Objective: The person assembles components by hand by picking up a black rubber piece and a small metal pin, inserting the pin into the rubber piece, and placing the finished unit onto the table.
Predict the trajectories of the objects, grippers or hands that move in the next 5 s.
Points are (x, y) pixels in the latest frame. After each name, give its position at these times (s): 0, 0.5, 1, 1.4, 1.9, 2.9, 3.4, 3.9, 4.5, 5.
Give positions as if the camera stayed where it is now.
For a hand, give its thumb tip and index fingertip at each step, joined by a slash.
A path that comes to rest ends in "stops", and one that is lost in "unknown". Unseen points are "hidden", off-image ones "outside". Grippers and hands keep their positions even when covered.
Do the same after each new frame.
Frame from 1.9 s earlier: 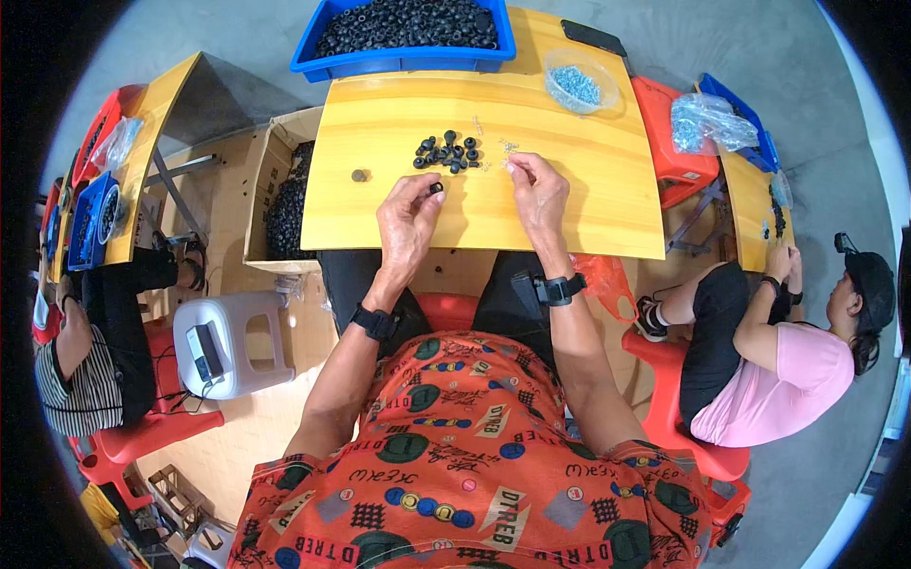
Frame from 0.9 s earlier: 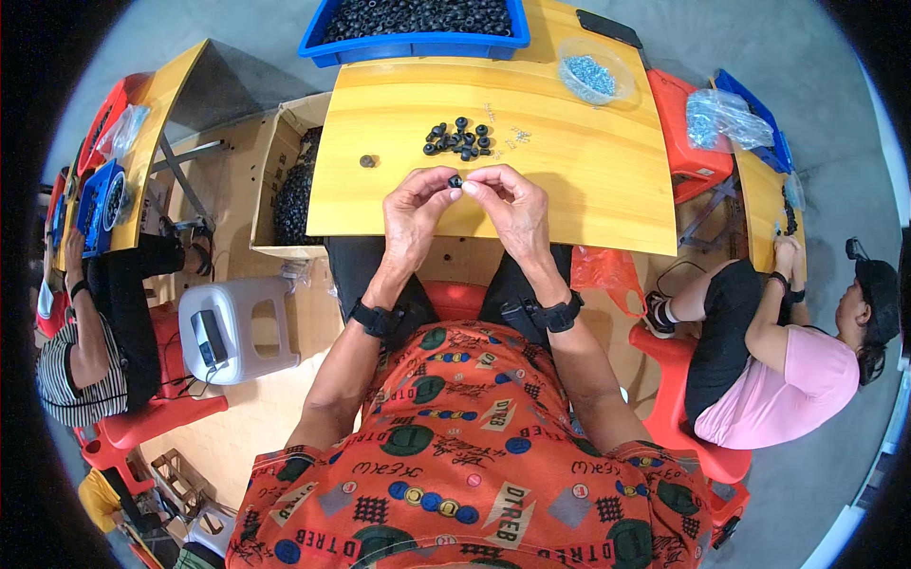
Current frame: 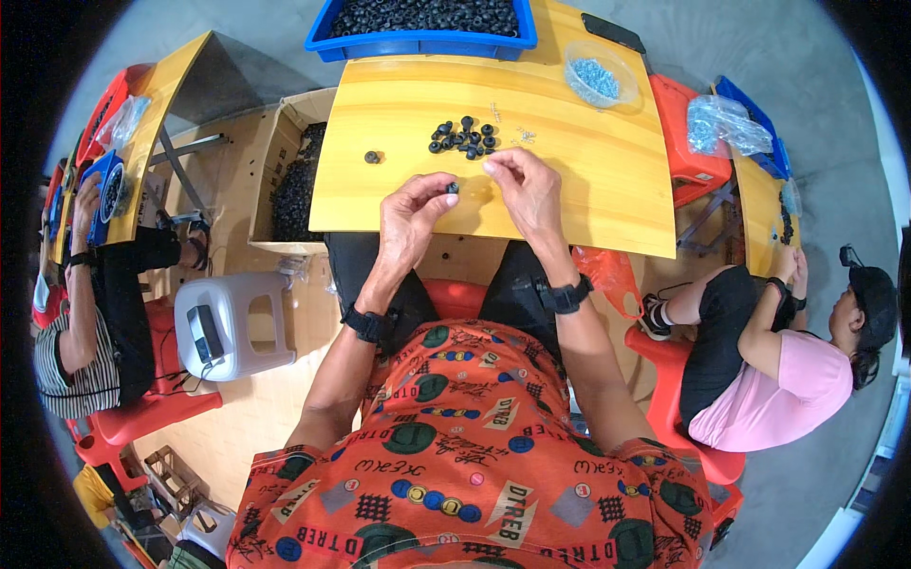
black rubber cap: (451, 188) (442, 182) (458, 191) (459, 194) (459, 198) (459, 205) (459, 214) (457, 233) stops
left hand: (453, 205)/(455, 187) (444, 196)/(442, 179) (455, 207)/(455, 189) (456, 211)/(457, 192) (456, 212)/(459, 193) (455, 218)/(460, 199) (453, 225)/(463, 207) (457, 245)/(466, 230) (462, 254)/(471, 223) (463, 250)/(471, 229)
right hand: (484, 174)/(486, 170) (490, 153)/(492, 145) (478, 196)/(474, 184) (477, 201)/(478, 194) (471, 204)/(470, 197) (471, 201)/(464, 193) (467, 215)/(459, 196) (464, 232)/(456, 209) (476, 240)/(465, 196) (459, 247)/(458, 208)

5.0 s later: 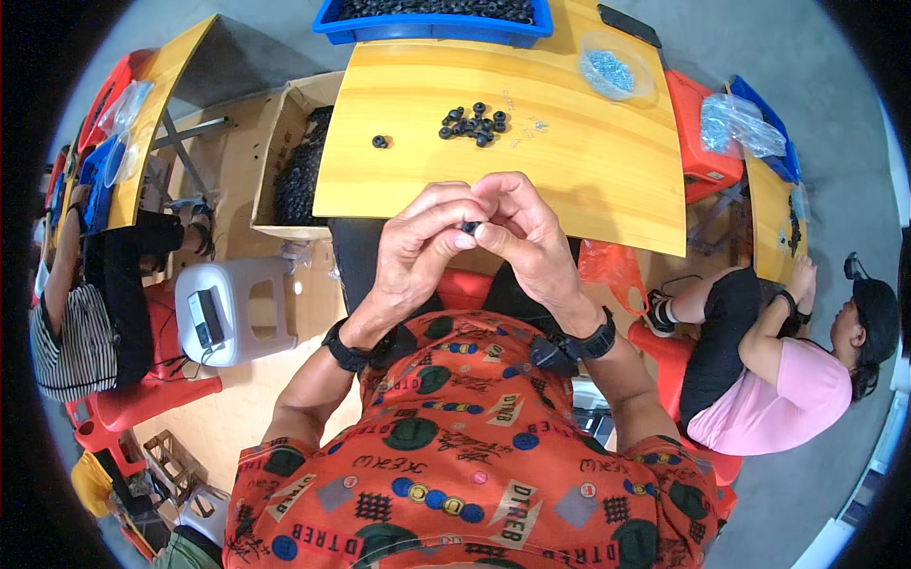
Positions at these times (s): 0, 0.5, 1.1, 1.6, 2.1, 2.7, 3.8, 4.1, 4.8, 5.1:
black rubber cap: (471, 228) (384, 166) (375, 158) (367, 152) stops
black rubber cap: hidden hidden (444, 134) (436, 143) (451, 162) (467, 173) (452, 173) (449, 174) (448, 176) (463, 178)
small black rubber plug: hidden hidden hidden hidden hidden hidden hidden hidden (494, 162) (485, 191)
small metal pin: hidden hidden hidden hidden (511, 145) (493, 171) hidden hidden hidden hidden
left hand: (474, 241)/(483, 219) (380, 180)/(377, 164) (382, 158)/(377, 138) (434, 153)/(434, 141) (450, 174)/(449, 161) (465, 190)/(464, 172) (456, 199)/(461, 178) (447, 190)/(448, 171) (447, 191)/(447, 170) (460, 192)/(462, 172)
right hand: (470, 237)/(470, 196) (469, 207)/(471, 177) (528, 184)/(528, 175) (532, 175)/(536, 164) (514, 152)/(516, 142) (498, 180)/(498, 170) (470, 206)/(464, 191) (504, 156)/(507, 142) (494, 174)/(494, 165) (491, 197)/(491, 186)

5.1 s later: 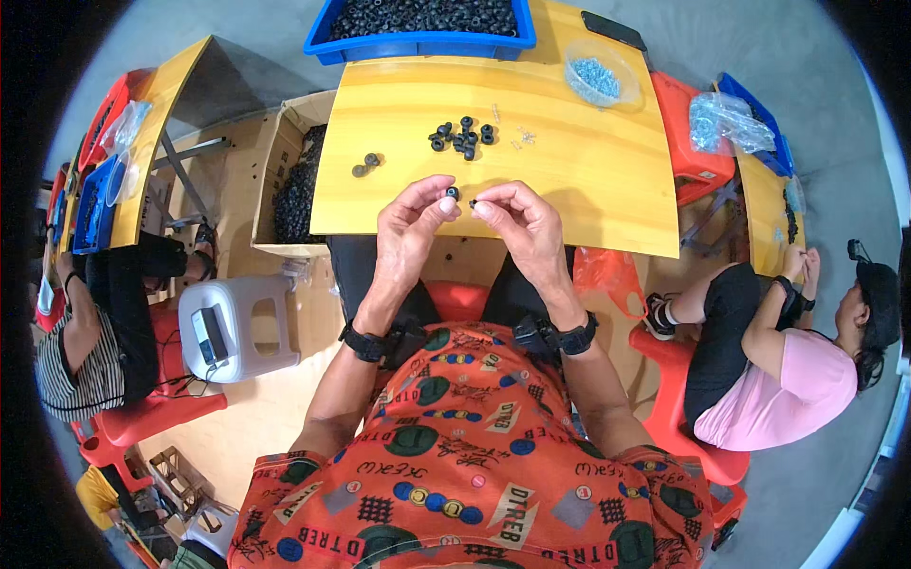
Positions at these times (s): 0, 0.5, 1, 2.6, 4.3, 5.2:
black rubber cap: (451, 192) (462, 202) (465, 205) (469, 222) (467, 226) hidden
left hand: (449, 206)/(450, 186) (460, 216)/(458, 196) (461, 221)/(463, 200) (460, 231)/(466, 215) (470, 237)/(473, 219) (360, 166)/(351, 155)
right hand: (479, 209)/(478, 199) (480, 201)/(480, 201) (478, 199)/(472, 204) (479, 227)/(478, 232) (485, 218)/(466, 215) (497, 153)/(499, 142)

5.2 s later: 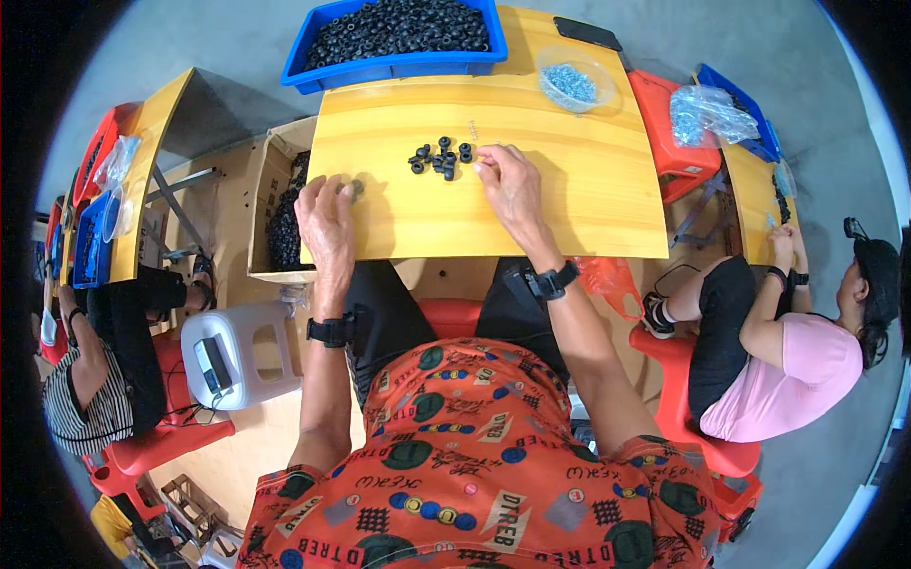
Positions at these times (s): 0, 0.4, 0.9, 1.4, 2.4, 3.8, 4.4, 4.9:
black rubber cap: (465, 156) (466, 165) (456, 201) (471, 153) (464, 161) (453, 217) (428, 206) (414, 191)
small metal pin: hidden hidden hidden (493, 163) (493, 192) hidden hidden hidden
left hand: (345, 194)/(335, 183) (384, 200)/(380, 180) (449, 211)/(448, 196) (440, 210)/(442, 202) (459, 172)/(462, 155) (451, 231)/(455, 211) (428, 221)/(426, 203) (414, 205)/(410, 188)
right hand: (477, 169)/(479, 158) (468, 174)/(470, 159) (459, 212)/(465, 187) (498, 169)/(497, 158) (495, 200)/(497, 194) (459, 221)/(464, 216) (468, 203)/(472, 202) (455, 178)/(454, 169)

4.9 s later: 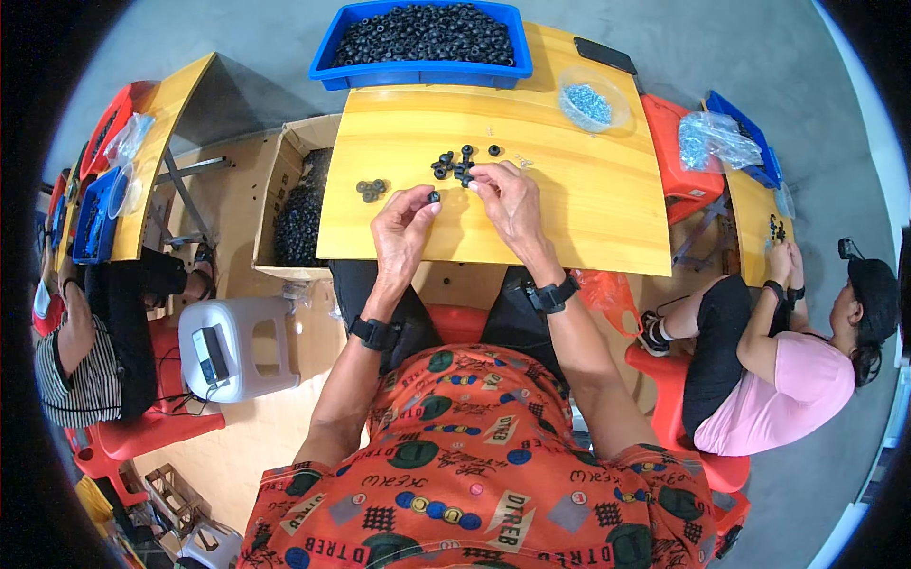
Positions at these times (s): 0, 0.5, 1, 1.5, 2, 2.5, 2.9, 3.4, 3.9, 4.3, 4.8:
black rubber cap: (433, 196) (432, 199) (434, 199) (442, 207) (461, 220) (462, 222) (469, 231) (471, 245) (468, 266) (461, 248) (407, 225)
black rubber cap: (467, 181) (484, 185) stops
small black rubber plug: hidden hidden hidden (463, 202) (471, 220) (469, 222) hidden hidden hidden hidden hidden
left hand: (432, 210)/(429, 193) (432, 212)/(429, 196) (433, 213)/(429, 195) (440, 223)/(436, 203) (459, 236)/(457, 215) (458, 237)/(459, 216) (462, 242)/(467, 226) (472, 261)/(477, 240) (471, 282)/(476, 258) (458, 261)/(461, 242) (356, 216)/(351, 196)
right hand: (474, 187)/(474, 178) (484, 193)/(486, 179) (468, 184)/(470, 177) (466, 208)/(467, 206) (476, 218)/(471, 219) (473, 221)/(470, 220) (478, 226)/(474, 223) (480, 241)/(469, 219) (480, 262)/(466, 229) (474, 242)/(457, 222) (521, 210)/(523, 202)

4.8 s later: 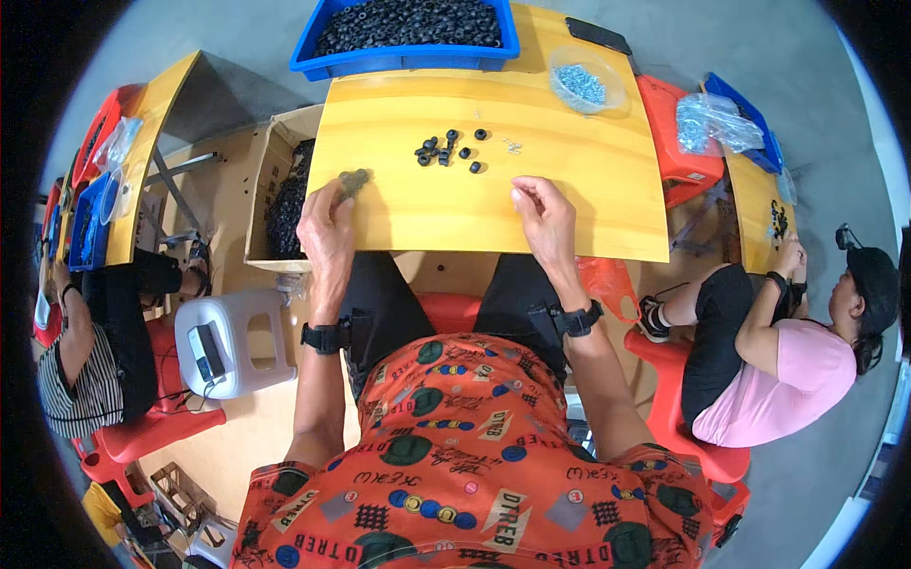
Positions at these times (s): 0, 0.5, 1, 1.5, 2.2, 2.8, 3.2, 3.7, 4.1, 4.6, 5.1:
black rubber cap: (393, 213) (348, 196) stops
black rubber cap: (475, 166) (475, 166) (478, 167) (466, 180) (463, 195) (442, 196) (429, 197) (415, 198) (418, 200) (440, 203) (446, 208)
small metal pin: hidden (510, 147) (502, 179) (493, 178) (469, 192) hidden hidden hidden hidden hidden hidden
left hand: (343, 206)/(337, 186) (407, 191)/(404, 171) (470, 177)/(474, 162) (453, 191)/(460, 171) (455, 210)/(460, 188) (455, 239)/(463, 222) (440, 233)/(448, 214) (416, 212)/(415, 191) (420, 212)/(417, 193) (439, 218)/(439, 197) (446, 223)/(445, 202)
right hand: (513, 195)/(515, 187) (515, 162)/(515, 156) (506, 187)/(508, 184) (498, 188)/(499, 183) (472, 200)/(473, 195) (458, 225)/(466, 218) (441, 220)/(442, 209) (462, 171)/(463, 165) (446, 172)/(450, 167) (466, 205)/(463, 201) (465, 210)/(460, 209)

